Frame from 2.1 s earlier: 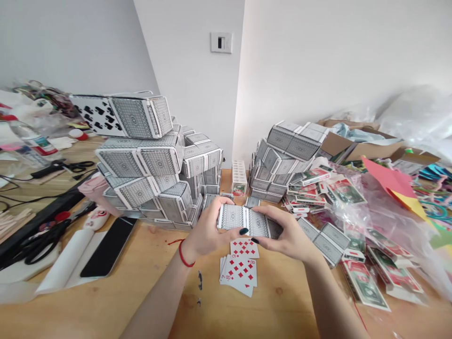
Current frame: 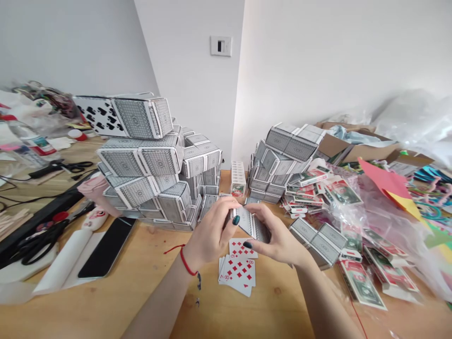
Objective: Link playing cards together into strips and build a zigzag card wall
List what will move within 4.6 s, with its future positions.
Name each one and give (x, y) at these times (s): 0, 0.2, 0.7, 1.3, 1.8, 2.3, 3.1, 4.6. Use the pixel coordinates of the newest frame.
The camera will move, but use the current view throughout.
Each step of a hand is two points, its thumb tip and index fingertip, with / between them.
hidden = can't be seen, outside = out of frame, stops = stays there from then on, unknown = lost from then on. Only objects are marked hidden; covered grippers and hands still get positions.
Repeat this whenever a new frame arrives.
linked playing card strip: (247, 222) (244, 220) (239, 220) (239, 219) (240, 222) (240, 229) (221, 225) (210, 222)
left hand: (236, 219)/(244, 209) (221, 210)/(232, 207) (218, 204)/(227, 207) (219, 203)/(228, 208) (225, 208)/(229, 213) (226, 209)/(236, 213) (201, 194)/(221, 199) (175, 189)/(202, 191)
right hand: (249, 242)/(244, 208) (249, 242)/(245, 208) (243, 237)/(238, 218) (243, 237)/(238, 218) (244, 239)/(240, 217) (255, 228)/(247, 247) (222, 236)/(223, 242) (225, 246)/(225, 252)

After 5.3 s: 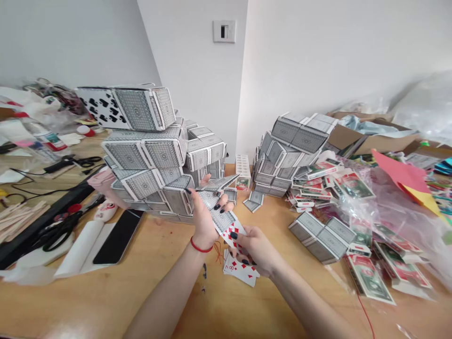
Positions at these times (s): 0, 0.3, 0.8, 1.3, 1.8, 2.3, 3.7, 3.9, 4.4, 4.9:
linked playing card strip: (221, 213) (224, 214) (216, 212) (222, 212) (224, 210) (221, 215) (254, 194) (253, 194) (237, 213) (243, 250)
left hand: (191, 188)/(214, 185) (197, 190)/(218, 189) (184, 186)/(208, 188) (186, 190)/(210, 189) (190, 190)/(213, 190) (195, 187)/(217, 195) (246, 220)/(244, 222) (244, 212)/(239, 227) (237, 214)/(232, 185) (241, 226)/(252, 220)
right hand: (230, 234)/(234, 244) (230, 234)/(235, 246) (231, 240)/(231, 244) (232, 236)/(235, 244) (234, 235)/(236, 242) (236, 241)/(231, 225) (248, 213)/(251, 222) (249, 213)/(250, 219) (259, 212)/(261, 220) (260, 220)/(258, 226)

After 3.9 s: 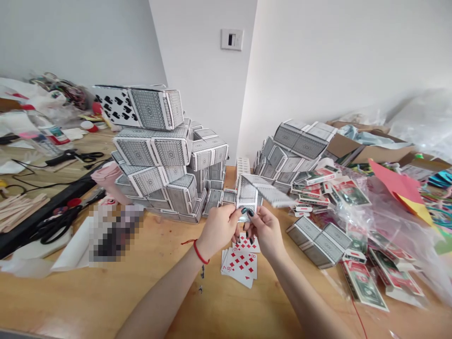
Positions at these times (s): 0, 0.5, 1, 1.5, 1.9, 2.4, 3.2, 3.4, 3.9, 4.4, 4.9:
linked playing card strip: (254, 195) (237, 213) (241, 250) (235, 248) (224, 242) (229, 242) (226, 238) stops
small folded gray card: (252, 205) (252, 205) (252, 205) (252, 205) (251, 206) (250, 209) (252, 218) (256, 207) (252, 208) stops
left hand: (245, 213)/(240, 227) (237, 214)/(234, 185) (241, 226)/(251, 221) (241, 222)/(246, 211) (238, 210)/(241, 211) (237, 206)/(235, 207) (233, 203)/(233, 205) (230, 201)/(232, 203) stops
right hand: (249, 213)/(250, 220) (258, 214)/(260, 221) (259, 221)/(257, 227) (260, 213)/(252, 209) (252, 214)/(253, 208) (257, 214)/(258, 206) (251, 216)/(253, 215) (255, 209)/(256, 208) (254, 211)/(254, 208) (254, 210)/(251, 208) (258, 210)/(252, 206)

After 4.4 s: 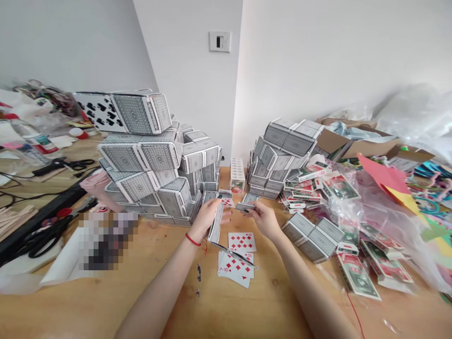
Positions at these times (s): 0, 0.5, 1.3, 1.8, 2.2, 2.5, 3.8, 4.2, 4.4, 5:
linked playing card strip: (219, 239) (218, 241) (218, 244) (218, 247) (220, 247) (221, 247) (223, 248) (223, 250) (223, 251) (219, 254)
left hand: (223, 200)/(225, 201) (226, 199)/(227, 201) (228, 202)/(230, 199) (228, 202)/(231, 198) (228, 201)/(232, 197) (229, 202)/(233, 198) (236, 212)/(242, 202) (239, 215)/(245, 203) (239, 214)/(244, 203) (237, 211)/(245, 203)

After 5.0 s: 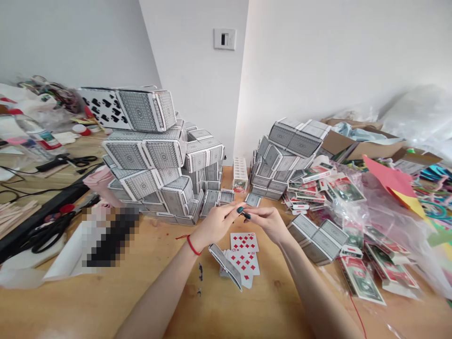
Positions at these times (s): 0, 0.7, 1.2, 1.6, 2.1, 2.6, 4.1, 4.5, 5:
linked playing card strip: (222, 254) (239, 234) (237, 224) (240, 229) (237, 227) (237, 227) (220, 242) stops
small folded gray card: (247, 212) (252, 209) (261, 216) (265, 223) (262, 222) (261, 222) (253, 207) stops
left hand: (241, 211)/(248, 203) (244, 217)/(245, 195) (245, 227)/(248, 207) (248, 239)/(254, 216) (244, 236)/(249, 214) (244, 236)/(252, 215) (230, 206)/(239, 200) (233, 208)/(243, 204) (233, 208)/(243, 203)
right hand: (248, 217)/(243, 211) (254, 216)/(251, 202) (264, 226)/(256, 206) (267, 235)/(258, 216) (264, 236)/(256, 217) (262, 234)/(254, 217) (267, 214)/(258, 209) (265, 214)/(260, 215) (268, 214)/(259, 211)

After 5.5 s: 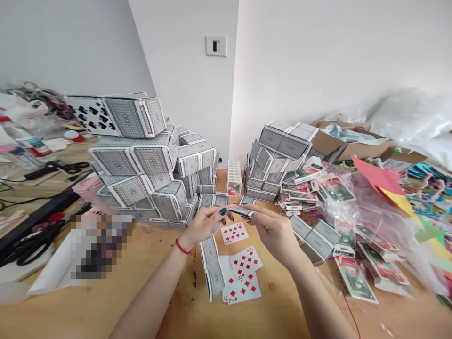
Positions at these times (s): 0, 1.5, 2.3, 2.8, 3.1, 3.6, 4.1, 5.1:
linked playing card strip: (210, 250) (211, 252) (206, 254) (210, 255) (209, 252) (205, 250) (206, 248) (236, 223)
left hand: (225, 212)/(235, 208) (229, 218)/(237, 212) (227, 214)/(232, 229) (228, 210)/(238, 212) (223, 206)/(230, 206) (216, 202)/(218, 204) (213, 200)/(218, 201) (218, 210)/(219, 202)
right hand: (258, 219)/(248, 230) (258, 216)/(259, 220) (266, 214)/(252, 208) (252, 215)/(242, 211) (246, 221)/(239, 210) (244, 243)/(241, 231) (246, 244)/(243, 232) (260, 213)/(261, 209)

